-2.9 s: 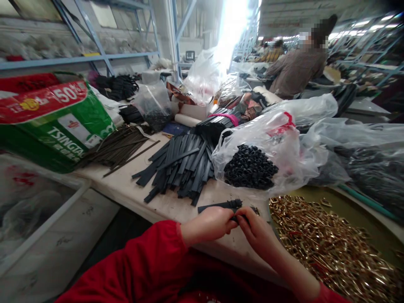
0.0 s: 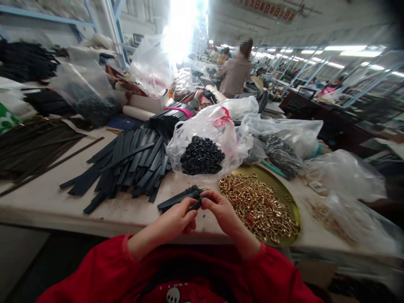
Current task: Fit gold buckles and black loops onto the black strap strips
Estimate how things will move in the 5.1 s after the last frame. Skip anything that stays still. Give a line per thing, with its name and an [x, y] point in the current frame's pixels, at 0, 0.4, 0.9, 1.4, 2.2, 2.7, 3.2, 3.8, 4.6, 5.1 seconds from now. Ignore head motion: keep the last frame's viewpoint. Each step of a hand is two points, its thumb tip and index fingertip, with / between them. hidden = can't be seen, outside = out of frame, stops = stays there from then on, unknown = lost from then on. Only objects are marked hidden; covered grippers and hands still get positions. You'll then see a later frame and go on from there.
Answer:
black strap strip: [195, 205] [202, 200] [214, 195] [204, 199] [205, 210] [206, 215] [200, 204] [198, 190] [199, 204] [196, 211]
gold buckle: hidden hidden [218, 199] [207, 207] [198, 213] [196, 215] [193, 204] [196, 207] [202, 211] [208, 210]
small black loop: hidden hidden hidden hidden hidden hidden hidden [211, 166] [204, 198] [203, 213]
left hand: [199, 209]/[200, 208] [200, 205]/[199, 212] [214, 202]/[211, 206] [204, 206]/[204, 211] [202, 217]/[199, 224] [200, 218]/[197, 227] [198, 209]/[197, 206] [196, 192]/[195, 196] [199, 209]/[203, 204] [200, 212]/[194, 206]
right hand: [201, 203]/[200, 199] [229, 193]/[231, 192] [219, 199]/[222, 201] [207, 210]/[207, 205] [204, 212]/[202, 217] [203, 216]/[205, 216] [203, 202]/[200, 204] [212, 167]/[210, 165] [203, 202]/[204, 201] [204, 208]/[199, 210]

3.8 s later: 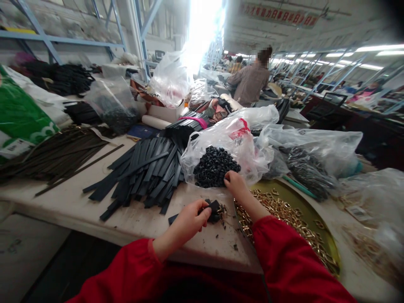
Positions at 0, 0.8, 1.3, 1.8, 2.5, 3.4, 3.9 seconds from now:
black strap strip: [212, 207] [214, 225] [210, 233] [213, 239] [218, 261] [189, 211] [189, 209]
gold buckle: [210, 228] [217, 234] [223, 234] [230, 233] hidden hidden hidden
small black loop: [225, 178] [219, 219] [218, 236] [218, 239] hidden hidden hidden
left hand: [210, 210]/[209, 213] [214, 232]/[218, 225] [214, 235]/[208, 225] [217, 248]/[216, 241] [218, 263]/[221, 260] [167, 181]/[161, 179] [202, 263]/[207, 261]
right hand: [227, 180]/[225, 178] [219, 225]/[219, 222] [220, 232]/[213, 232] [221, 231]/[226, 233] [221, 256]/[218, 258] [200, 211]/[200, 207] [200, 217]/[197, 228]

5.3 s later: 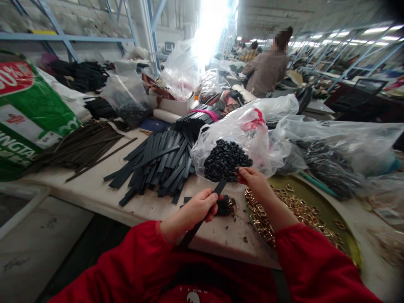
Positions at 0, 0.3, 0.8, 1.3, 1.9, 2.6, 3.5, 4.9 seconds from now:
black strap strip: [215, 195] [221, 194] [226, 209] [225, 207] [233, 214] [229, 212] [231, 228] [229, 232]
gold buckle: hidden hidden hidden hidden hidden [237, 227] [230, 229] [219, 230]
small black loop: [238, 171] [235, 180] [227, 202] hidden hidden hidden hidden hidden
left hand: [218, 195]/[221, 199] [224, 196]/[226, 203] [225, 213]/[223, 223] [221, 212]/[222, 215] [226, 220]/[227, 228] [233, 222]/[228, 226] [229, 236]/[229, 242] [223, 236]/[219, 242]
right hand: [238, 168]/[235, 170] [239, 178]/[240, 182] [227, 202]/[228, 205] [240, 205]/[240, 210] [262, 201]/[263, 207] [237, 234]/[235, 233] [235, 229]/[235, 230] [227, 232]/[230, 236]

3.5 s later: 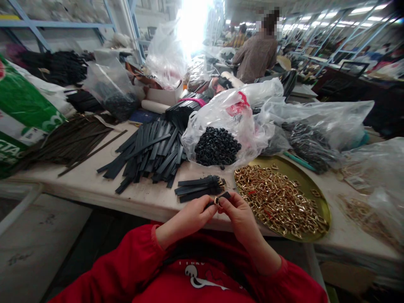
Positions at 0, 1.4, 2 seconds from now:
black strap strip: [218, 199] [217, 204] [210, 180]
gold buckle: [217, 200] [209, 204] hidden
left hand: [217, 206]/[217, 212] [212, 207]/[209, 213] [209, 185]/[210, 185]
right hand: [221, 199]/[222, 201] [216, 204]/[218, 207] [223, 167]/[222, 168]

